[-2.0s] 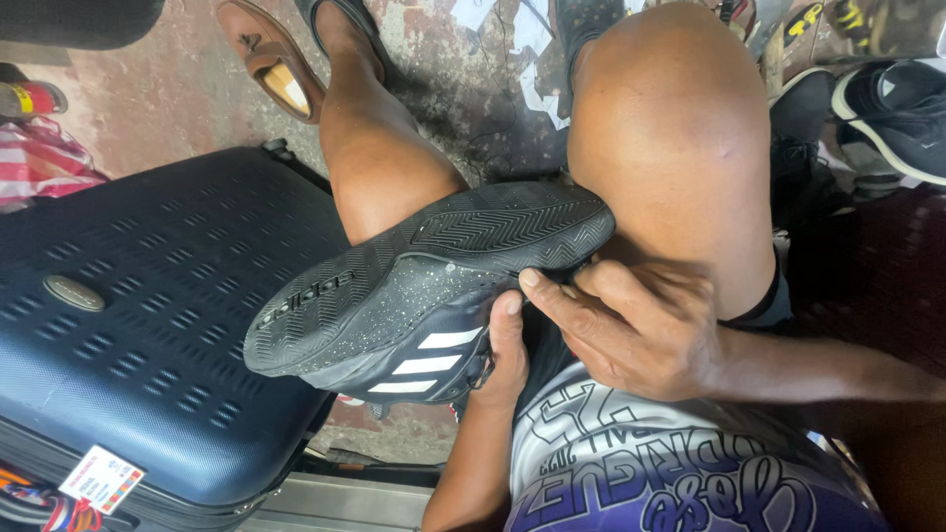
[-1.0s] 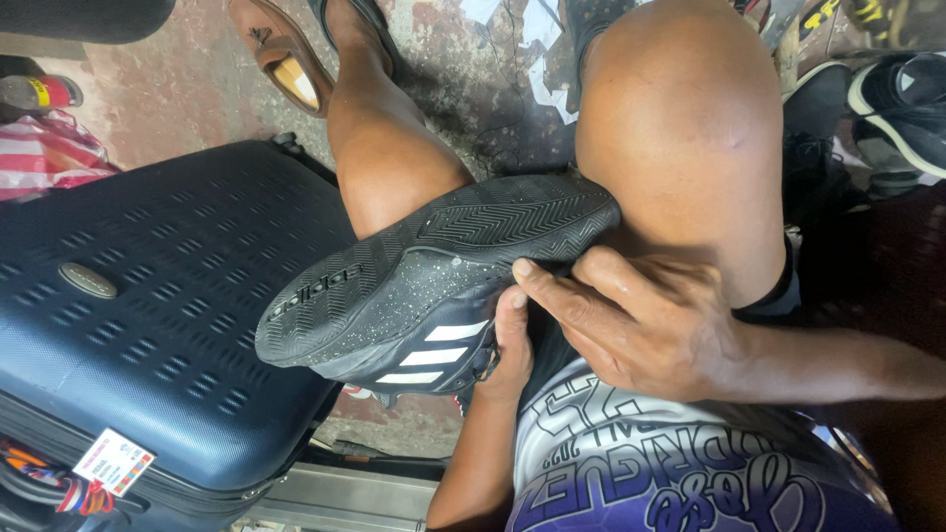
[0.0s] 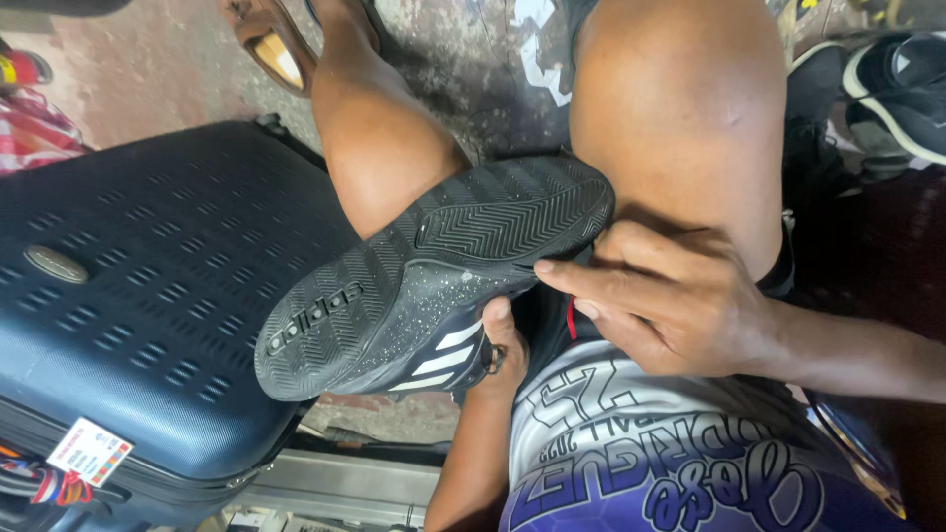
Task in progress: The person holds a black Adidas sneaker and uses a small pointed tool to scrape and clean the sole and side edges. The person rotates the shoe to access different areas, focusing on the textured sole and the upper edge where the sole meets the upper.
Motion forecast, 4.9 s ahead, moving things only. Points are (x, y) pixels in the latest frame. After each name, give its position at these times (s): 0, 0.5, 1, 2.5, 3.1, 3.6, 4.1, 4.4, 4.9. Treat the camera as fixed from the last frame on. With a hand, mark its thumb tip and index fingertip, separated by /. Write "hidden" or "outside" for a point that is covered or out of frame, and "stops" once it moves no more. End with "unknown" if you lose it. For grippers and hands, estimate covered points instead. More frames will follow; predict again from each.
black Adidas sneaker: (432, 275) (432, 279) (433, 279) (448, 276) (454, 261) (443, 266) (462, 251) (462, 259) (460, 260)
small pointed tool with wooden handle: (529, 267) (523, 279) (522, 280) (499, 276) (518, 283) (517, 292) (521, 293) stops
left hand: (499, 299)/(505, 270) (502, 302)/(506, 271) (505, 299)/(510, 270) (505, 303)/(512, 276) (520, 370)/(463, 329) (317, 358)/(282, 287) (358, 348)/(302, 289) (353, 357)/(311, 300) (347, 363)/(304, 303)
right hand: (583, 298)/(549, 266) (582, 313)/(540, 282) (578, 312)/(538, 282) (566, 328)/(515, 285) (584, 325)/(532, 290) (579, 331)/(534, 292) (560, 316)/(522, 281) (573, 296)/(543, 265) (582, 327)/(545, 305)

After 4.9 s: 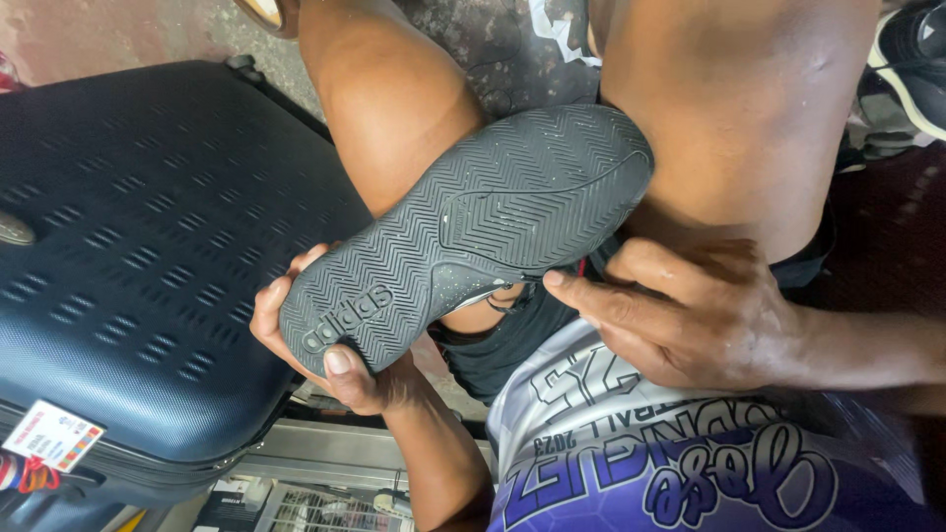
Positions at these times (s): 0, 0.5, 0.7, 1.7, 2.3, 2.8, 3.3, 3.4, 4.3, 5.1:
black Adidas sneaker: (461, 236) (463, 236) (460, 232) (460, 232) (468, 234) (463, 229) (460, 232) (461, 235) (444, 246) (460, 254)
small pointed tool with wooden handle: (538, 276) (541, 280) (534, 276) (510, 266) (551, 271) (530, 261) (520, 259) (520, 263) hidden (521, 280)
left hand: (335, 353)/(284, 284) (339, 352)/(283, 283) (341, 351)/(284, 285) (357, 349)/(290, 292) (357, 354)/(289, 291) (358, 347)/(290, 292) (354, 349)/(285, 287) (354, 350)/(286, 287) (328, 348)/(274, 282) (332, 339)/(285, 268)
right hand: (595, 312)/(560, 290) (593, 314)/(558, 288) (589, 314)/(551, 284) (569, 317)/(522, 272) (566, 320)/(529, 277) (550, 313)/(504, 267) (543, 296)/(495, 265) (545, 300)/(493, 263) (531, 301)/(484, 276) (540, 318)/(495, 284)

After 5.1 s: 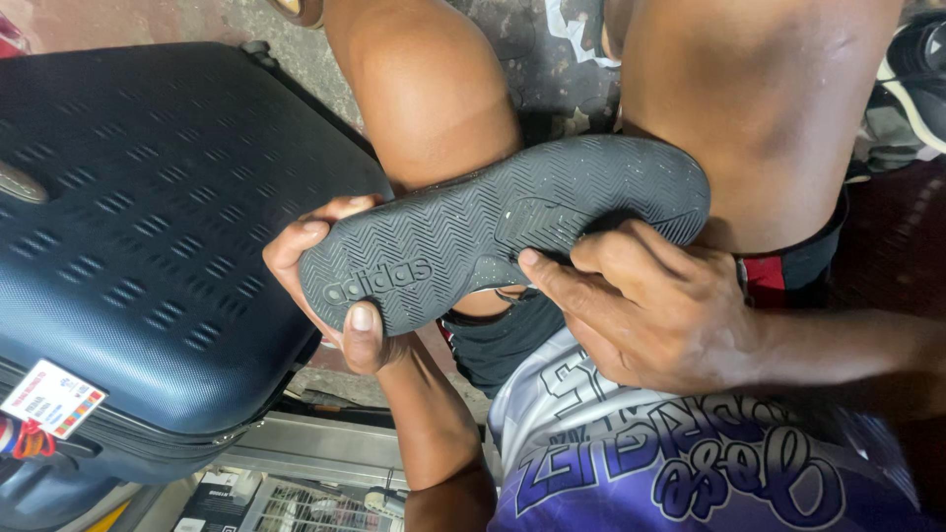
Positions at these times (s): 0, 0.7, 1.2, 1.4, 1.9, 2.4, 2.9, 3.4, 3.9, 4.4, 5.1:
black Adidas sneaker: (495, 229) (494, 226) (475, 254) (493, 270) (625, 242) (623, 233) (614, 231) stops
small pointed tool with wooden handle: (556, 257) (546, 249) (554, 255) (594, 267) (673, 271) (671, 271) (660, 263) (653, 256) (640, 255) (631, 256) (613, 251)
left hand: (364, 303)/(318, 230) (368, 301)/(319, 228) (356, 303)/(319, 219) (360, 291)/(355, 187) (530, 179)/(569, 113) (530, 155)/(579, 110) (524, 149)/(573, 107) (531, 148)/(579, 110) (531, 151)/(580, 112) (536, 141)/(587, 107) (541, 140)/(589, 106)
right hand: (569, 298)/(532, 257) (562, 292)/(520, 246) (590, 289)/(533, 266) (621, 295)/(568, 277) (682, 314)/(651, 281) (667, 304)/(649, 272) (667, 291)/(638, 266) (669, 286)/(630, 264) (656, 289)/(616, 263) (644, 288)/(611, 265) (624, 273)/(593, 252)

